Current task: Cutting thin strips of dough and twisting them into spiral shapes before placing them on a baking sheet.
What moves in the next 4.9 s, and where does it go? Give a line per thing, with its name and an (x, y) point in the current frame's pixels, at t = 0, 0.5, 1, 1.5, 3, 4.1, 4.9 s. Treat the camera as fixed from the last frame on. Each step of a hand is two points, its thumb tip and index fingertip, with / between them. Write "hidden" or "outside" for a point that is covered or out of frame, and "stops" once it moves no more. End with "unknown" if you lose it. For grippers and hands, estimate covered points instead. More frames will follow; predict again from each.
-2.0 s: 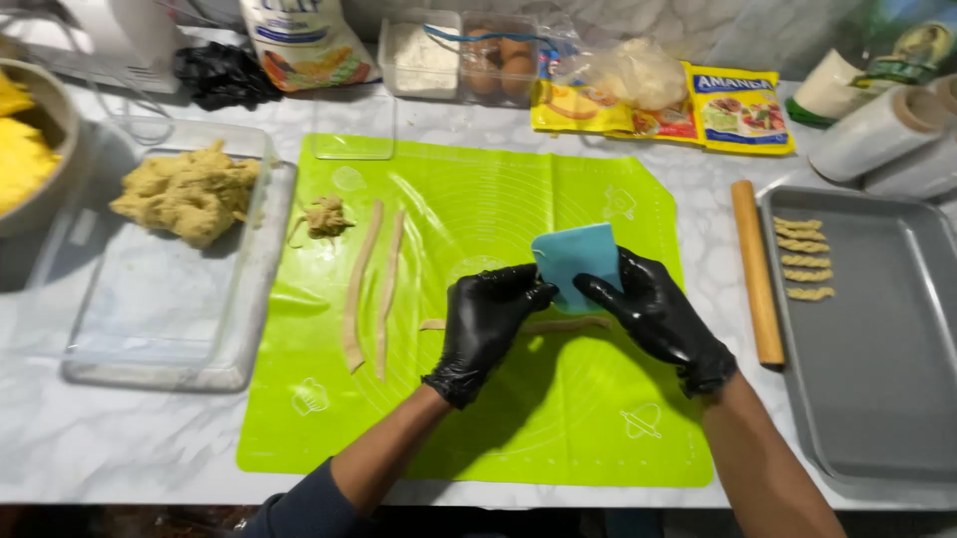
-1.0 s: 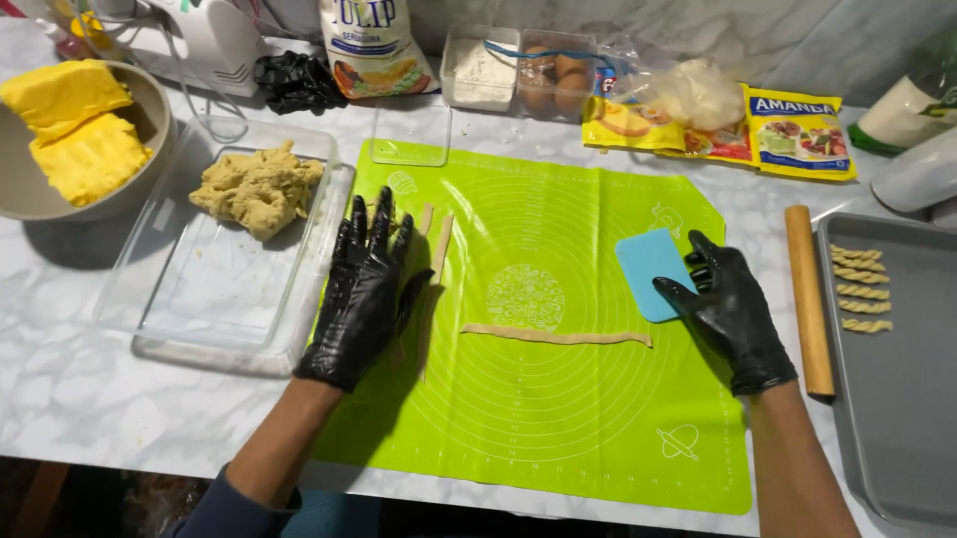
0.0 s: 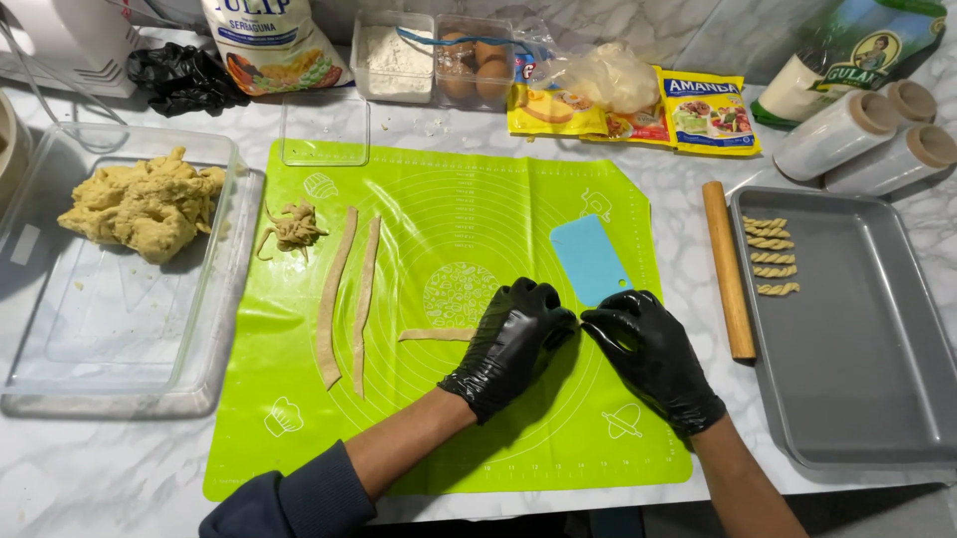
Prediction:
thin dough strip: (473, 333) (472, 334) (457, 334) (442, 335) (504, 334) (472, 338) (446, 338)
left hand: (569, 343)/(569, 314) (556, 343)/(569, 316) (545, 353)/(561, 309) (546, 333)/(540, 328) (480, 354)/(489, 324) (453, 347)/(458, 322) (444, 347)/(443, 321)
right hand: (587, 325)/(587, 315) (581, 329)/(581, 322) (568, 334)/(569, 319) (558, 335)/(559, 324) (507, 346)/(505, 325) (479, 336)/(478, 328) (458, 333)/(456, 331)

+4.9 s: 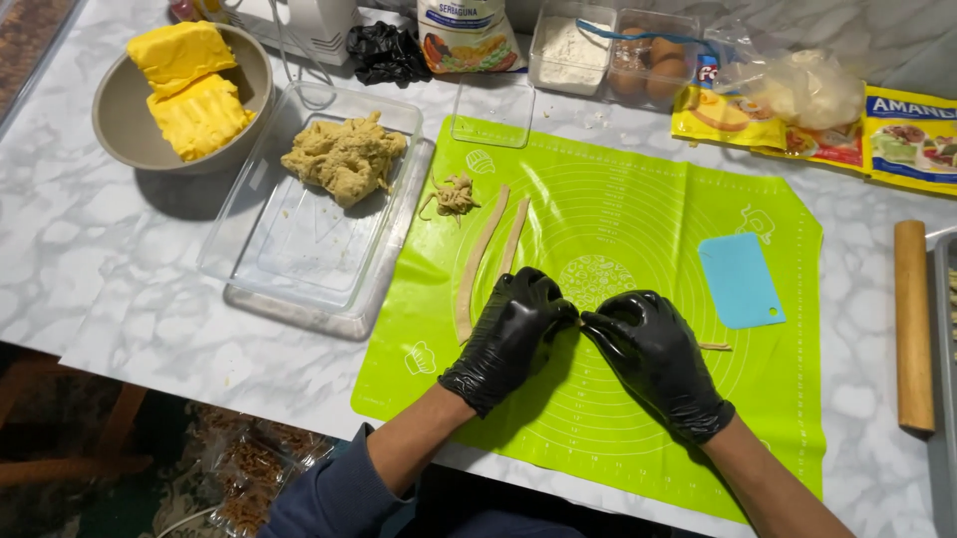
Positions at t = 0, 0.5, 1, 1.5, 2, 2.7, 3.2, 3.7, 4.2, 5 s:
thin dough strip: (582, 321) (697, 344) (683, 341) (686, 341) (651, 336) (638, 374) (626, 400) (597, 418) (647, 383) (638, 368)
left hand: (582, 329)/(587, 305) (562, 330)/(567, 306) (535, 324)/(538, 301) (521, 331)/(561, 299) (592, 382)/(612, 324) (575, 408)/(598, 365) (552, 425)/(572, 390) (559, 431)/(583, 400) (551, 363)/(591, 350) (553, 374)/(585, 348)
right hand: (592, 320)/(591, 317) (570, 326)/(574, 316) (558, 315)/(562, 313) (569, 317)/(566, 293) (668, 379)/(699, 325) (641, 443)/(682, 373) (602, 484)/(651, 403) (565, 457)/(614, 380) (732, 421)/(722, 395) (634, 438)/(710, 378)

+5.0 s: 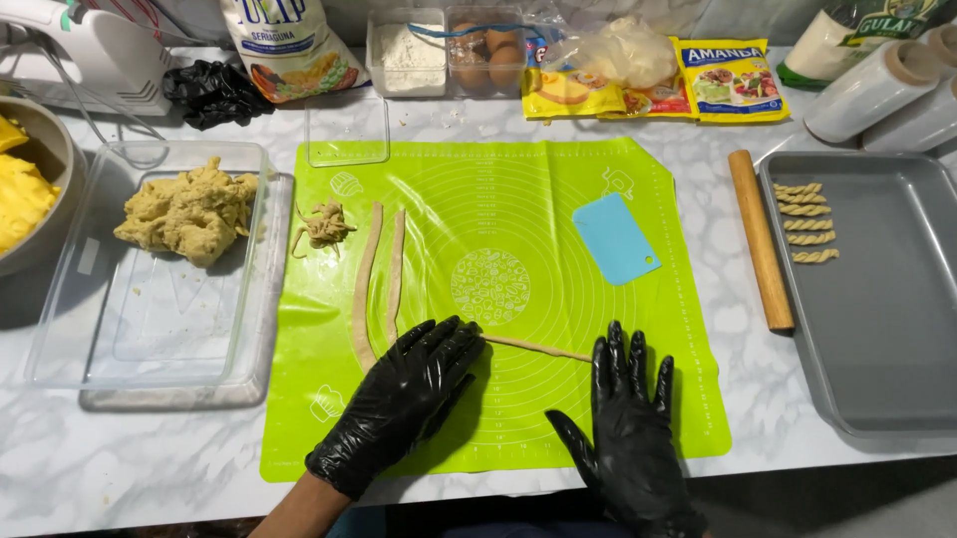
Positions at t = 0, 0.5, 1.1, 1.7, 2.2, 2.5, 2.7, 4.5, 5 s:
thin dough strip: (535, 347) (523, 361) (547, 398) (528, 405) (556, 292) (559, 305) (550, 300) (492, 370) (560, 311)
left hand: (458, 377)/(481, 343) (450, 387)/(473, 345) (415, 415)/(470, 359) (432, 381)/(459, 358) (466, 292)/(477, 255) (451, 291)/(486, 260) (447, 290)/(484, 260) (463, 294)/(445, 284) (472, 278)/(480, 283)
right hand: (549, 414)/(598, 337) (501, 434)/(552, 348) (449, 482)/(487, 382) (616, 394)/(612, 374) (609, 346)/(629, 296) (596, 377)/(633, 323) (568, 379)/(607, 316) unknown

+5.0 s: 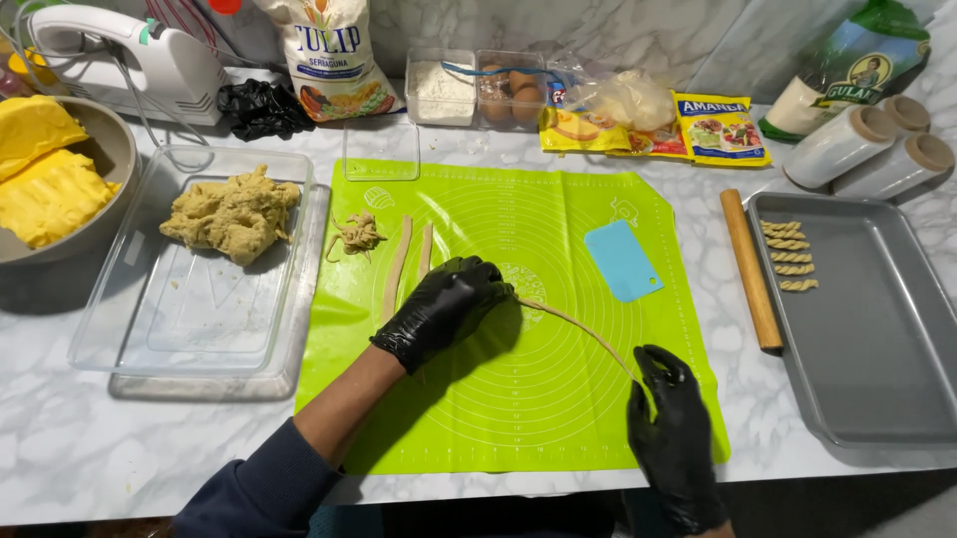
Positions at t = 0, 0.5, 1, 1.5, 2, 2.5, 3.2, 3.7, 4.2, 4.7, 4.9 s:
thin dough strip: (580, 324) (564, 326) (556, 335) (552, 343) (538, 340) (478, 296) (521, 320) (600, 298) (549, 291) (532, 276) (528, 261)
left hand: (500, 290)/(506, 296) (482, 290)/(507, 289) (491, 291)/(498, 293) (482, 292)/(496, 291) (477, 289)/(473, 298) (471, 296)/(473, 298) (499, 293)/(510, 281) (570, 275)/(587, 264) (512, 288)/(519, 273) (491, 267)/(500, 253) (493, 259)/(500, 247)
right hand: (639, 389)/(636, 351) (557, 430)/(595, 373) (604, 449)/(583, 409) (601, 435)/(582, 404) (591, 420)/(571, 406) (477, 307)/(475, 305) (601, 295)/(596, 286) (658, 311)/(655, 301) (568, 303)/(571, 284) (548, 293)/(547, 253) (540, 265)/(539, 221)

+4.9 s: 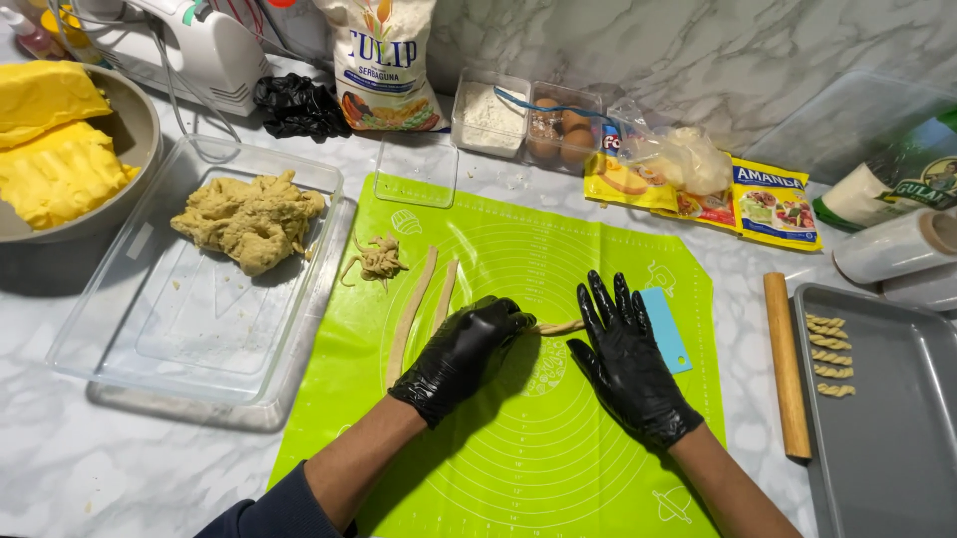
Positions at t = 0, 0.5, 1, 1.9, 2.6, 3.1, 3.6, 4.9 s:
blue plastic dough scraper: (659, 327) (659, 327) (659, 327) (659, 327) (659, 327) (659, 327) (649, 332) (658, 354)
thin dough strip: (558, 329) (540, 298) (549, 292) (565, 322) (569, 333) (594, 335) (591, 335) (564, 329)
left hand: (520, 319)/(527, 304) (525, 305)/(522, 298) (528, 313)/(527, 304) (507, 326)/(530, 316) (480, 321)/(523, 303) (529, 355)/(553, 337) (547, 358)/(570, 321) (522, 316)/(523, 297)
right hand: (571, 337)/(577, 289) (534, 260)/(540, 211) (568, 290)/(569, 269) (592, 328)/(586, 282) (610, 341)/(612, 335) (640, 349)/(630, 331) (637, 329)/(681, 315) (648, 340)/(686, 310)

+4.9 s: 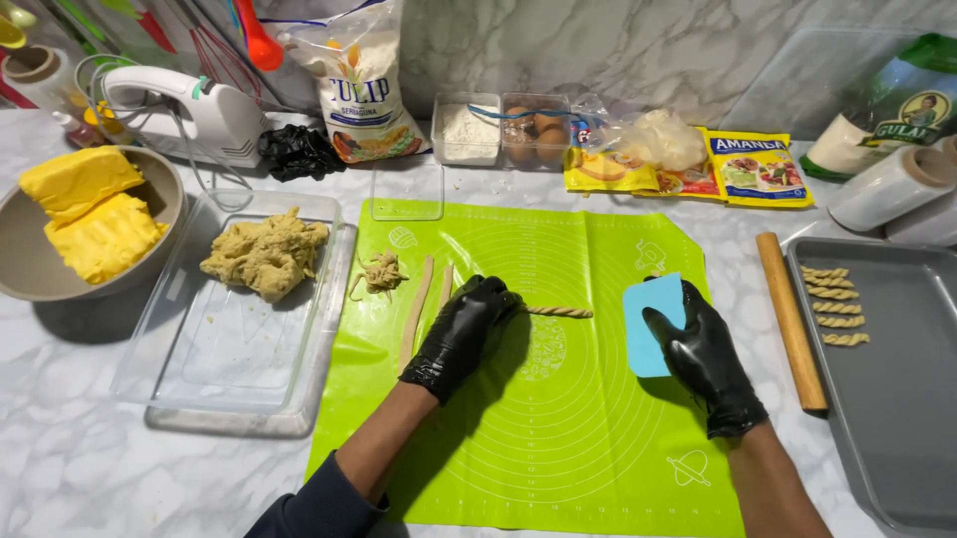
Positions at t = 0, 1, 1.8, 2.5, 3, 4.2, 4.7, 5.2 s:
thin dough strip: (556, 311) (559, 310) (564, 309) (588, 312) (859, 345) (872, 352) (877, 349) (866, 355)
left hand: (515, 303)/(515, 287) (517, 324)/(519, 292) (523, 325)/(530, 308) (547, 322)/(550, 311) (799, 329)/(789, 333) (858, 336)/(845, 327) (871, 343)/(857, 342) (857, 337)/(853, 337)
right hand: (635, 310)/(672, 278) (638, 301)/(677, 259) (597, 306)/(599, 305) (626, 314)/(625, 308) (899, 362)/(906, 344) (897, 360)/(896, 351) (878, 360)/(881, 356) (883, 367)/(887, 351)

